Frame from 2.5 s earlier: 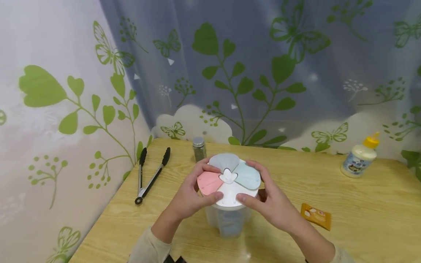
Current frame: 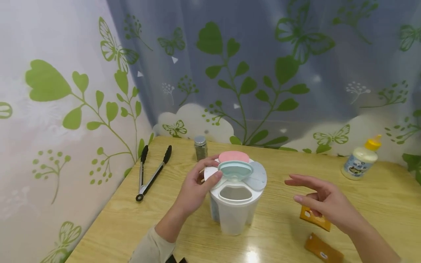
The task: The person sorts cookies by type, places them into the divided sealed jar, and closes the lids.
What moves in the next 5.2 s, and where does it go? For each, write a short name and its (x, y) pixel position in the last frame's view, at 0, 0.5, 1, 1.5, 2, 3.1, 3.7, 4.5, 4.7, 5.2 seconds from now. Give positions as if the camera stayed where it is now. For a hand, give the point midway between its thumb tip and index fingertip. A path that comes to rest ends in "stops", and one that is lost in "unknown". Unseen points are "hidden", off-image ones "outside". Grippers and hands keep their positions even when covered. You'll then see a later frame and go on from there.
orange cookie packet with cookie picture: (315, 218) (315, 218) (312, 215) (314, 213) (315, 209) (301, 200) (278, 193) (239, 173) (235, 178) (235, 181)
right hand: (289, 183) (300, 195) (303, 203) (303, 205) (306, 199) (295, 187) (276, 179) (244, 162) (242, 169) (244, 173)

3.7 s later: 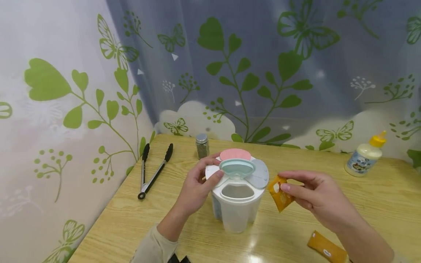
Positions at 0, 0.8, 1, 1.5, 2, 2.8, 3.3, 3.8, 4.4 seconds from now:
orange cookie packet with cookie picture: (281, 193) (241, 173) (238, 179) (238, 181) hidden hidden hidden hidden hidden
right hand: (279, 177) (246, 161) (244, 167) (246, 172) (247, 181) (281, 196) (295, 211) (307, 225) (312, 227)

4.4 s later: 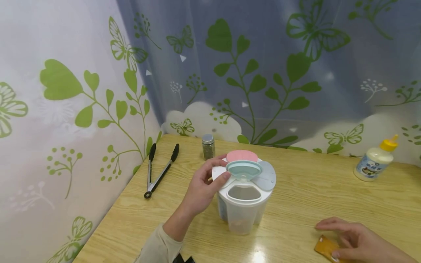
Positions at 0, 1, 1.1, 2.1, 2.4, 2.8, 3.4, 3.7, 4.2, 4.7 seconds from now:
orange cookie packet with white logo: (331, 251) (330, 246) (330, 245) (318, 230) (311, 222) (298, 212) (293, 201) (295, 201) (280, 191) (260, 177)
right hand: (319, 231) (319, 237) (319, 234) (310, 214) (303, 208) (291, 199) (283, 187) (285, 186) (279, 178) (264, 169)

